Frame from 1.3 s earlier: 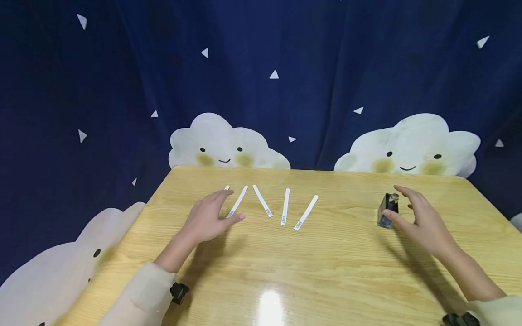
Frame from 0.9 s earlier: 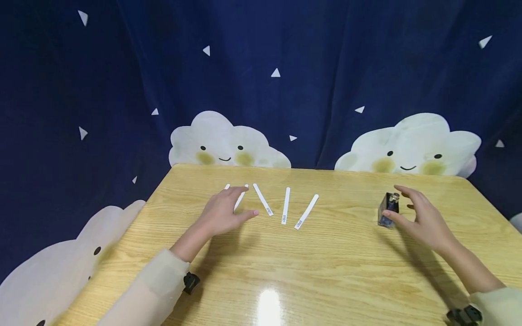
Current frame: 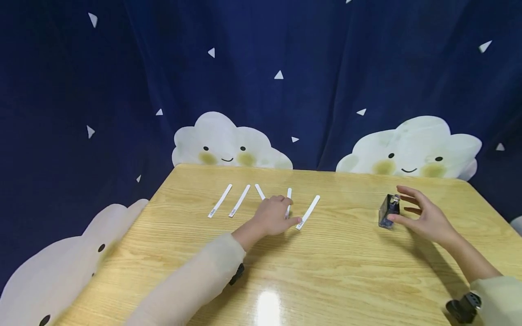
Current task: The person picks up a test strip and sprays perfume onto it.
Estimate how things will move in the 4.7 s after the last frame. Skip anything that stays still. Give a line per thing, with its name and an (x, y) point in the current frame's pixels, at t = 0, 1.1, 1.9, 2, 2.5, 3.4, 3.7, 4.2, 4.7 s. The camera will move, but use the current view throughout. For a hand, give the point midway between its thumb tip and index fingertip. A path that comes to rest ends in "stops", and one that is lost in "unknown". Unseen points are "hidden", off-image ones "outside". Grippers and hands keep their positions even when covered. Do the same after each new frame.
dark glass perfume bottle: (389, 210) (389, 210) (389, 210) (389, 210) (389, 210) (390, 210) (389, 211) (384, 210) (369, 208)
white paper test strip: (308, 212) (316, 213) (322, 216) (321, 214) (311, 206) (291, 211) (287, 210) stops
left hand: (299, 210) (304, 224) (304, 221) (305, 220) (308, 216) (289, 222) stops
right hand: (395, 201) (389, 201) (389, 202) (389, 203) (390, 204) (389, 205) (388, 205) (382, 203) (372, 195)

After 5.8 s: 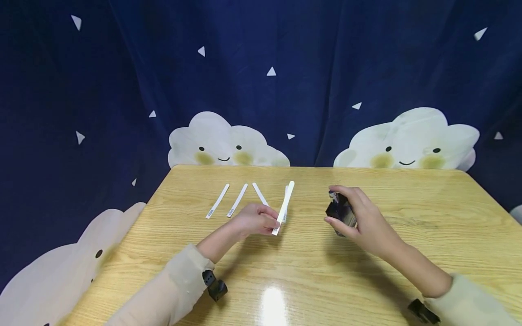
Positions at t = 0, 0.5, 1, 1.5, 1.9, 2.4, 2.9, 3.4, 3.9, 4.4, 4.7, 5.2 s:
dark glass perfume bottle: (340, 212) (327, 211) (323, 209) (324, 208) (322, 209) (322, 212) (320, 212) (319, 211) (318, 211) (329, 210) (342, 209) (350, 211)
white paper test strip: (284, 208) (288, 209) (289, 210) (289, 212) (289, 212) (289, 213) (289, 214) (290, 215) (290, 215) (285, 217) (279, 218) (268, 227)
left hand: (282, 223) (285, 223) (287, 225) (286, 226) (286, 226) (286, 227) (287, 227) (287, 228) (287, 229) (283, 231) (277, 232) (266, 241)
right hand: (331, 203) (317, 202) (313, 202) (314, 201) (313, 202) (314, 205) (312, 203) (313, 202) (312, 202) (321, 198) (335, 201) (342, 203)

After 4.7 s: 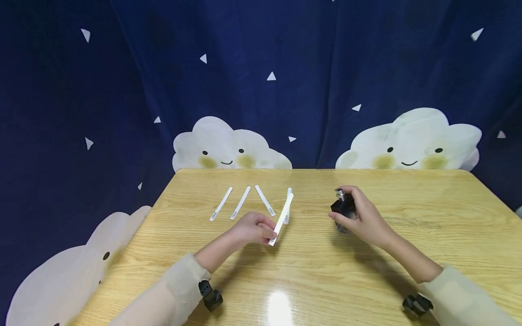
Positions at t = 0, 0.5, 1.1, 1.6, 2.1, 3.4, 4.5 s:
dark glass perfume bottle: (343, 209) (351, 212) (354, 214) (353, 214) (351, 214) (343, 211) (344, 212)
white paper test strip: (281, 219) (271, 229) (267, 240) (263, 243) stops
white paper test strip: (288, 207) (288, 207) (288, 207) (288, 207) (288, 207) (297, 206) (309, 219)
left hand: (279, 233) (268, 242) (264, 252) (257, 257) (266, 241) (292, 210) (290, 218)
right hand: (336, 201) (343, 204) (347, 206) (346, 204) (343, 203) (333, 202) (335, 203)

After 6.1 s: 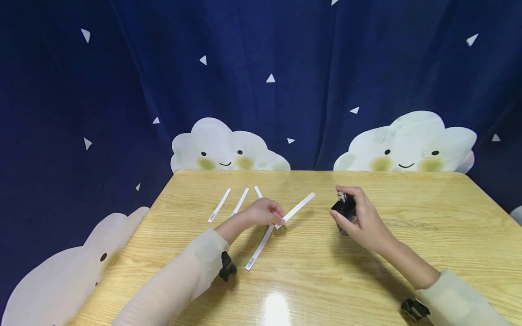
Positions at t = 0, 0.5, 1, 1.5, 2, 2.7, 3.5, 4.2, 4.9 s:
white paper test strip: (295, 210) (294, 210) (297, 211) (304, 212) (303, 212) (299, 213) (292, 219) (289, 231) (295, 230)
left hand: (286, 221) (284, 222) (287, 224) (294, 225) (293, 225) (290, 226) (285, 232) (285, 243) (289, 238)

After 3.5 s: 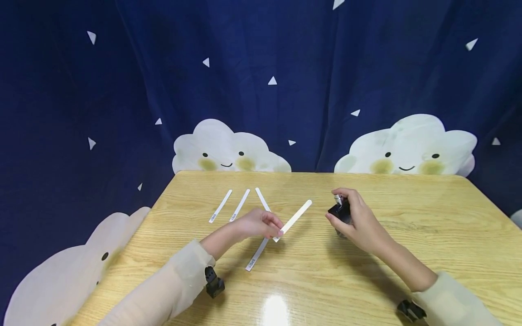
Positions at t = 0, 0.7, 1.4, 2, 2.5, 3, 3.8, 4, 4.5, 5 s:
white paper test strip: (293, 220) (289, 232) (296, 231) stops
white paper test strip: (263, 201) (263, 201) (263, 201) (263, 201) (270, 202) (288, 215) (291, 213) (288, 209) (290, 215) (285, 207)
left hand: (285, 233) (286, 244) (289, 238) (272, 212) (271, 216) (265, 215) (272, 215) stops

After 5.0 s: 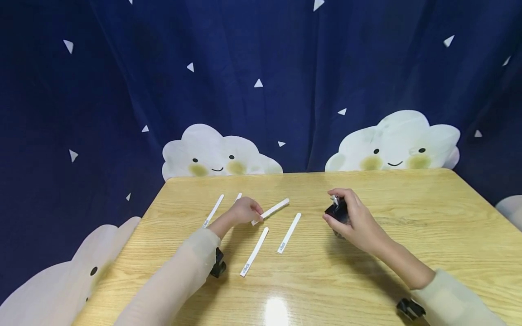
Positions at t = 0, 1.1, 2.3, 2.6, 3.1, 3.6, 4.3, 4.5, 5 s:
white paper test strip: (271, 211) (288, 207) (297, 210) (294, 211) (280, 207) (263, 207) (261, 215) stops
left hand: (265, 218) (280, 217) (289, 221) (286, 221) (273, 217) (259, 215) (250, 221) (239, 218) (233, 219)
right hand: (329, 204) (323, 202) (323, 201) (324, 201) (326, 199) (334, 196) stops

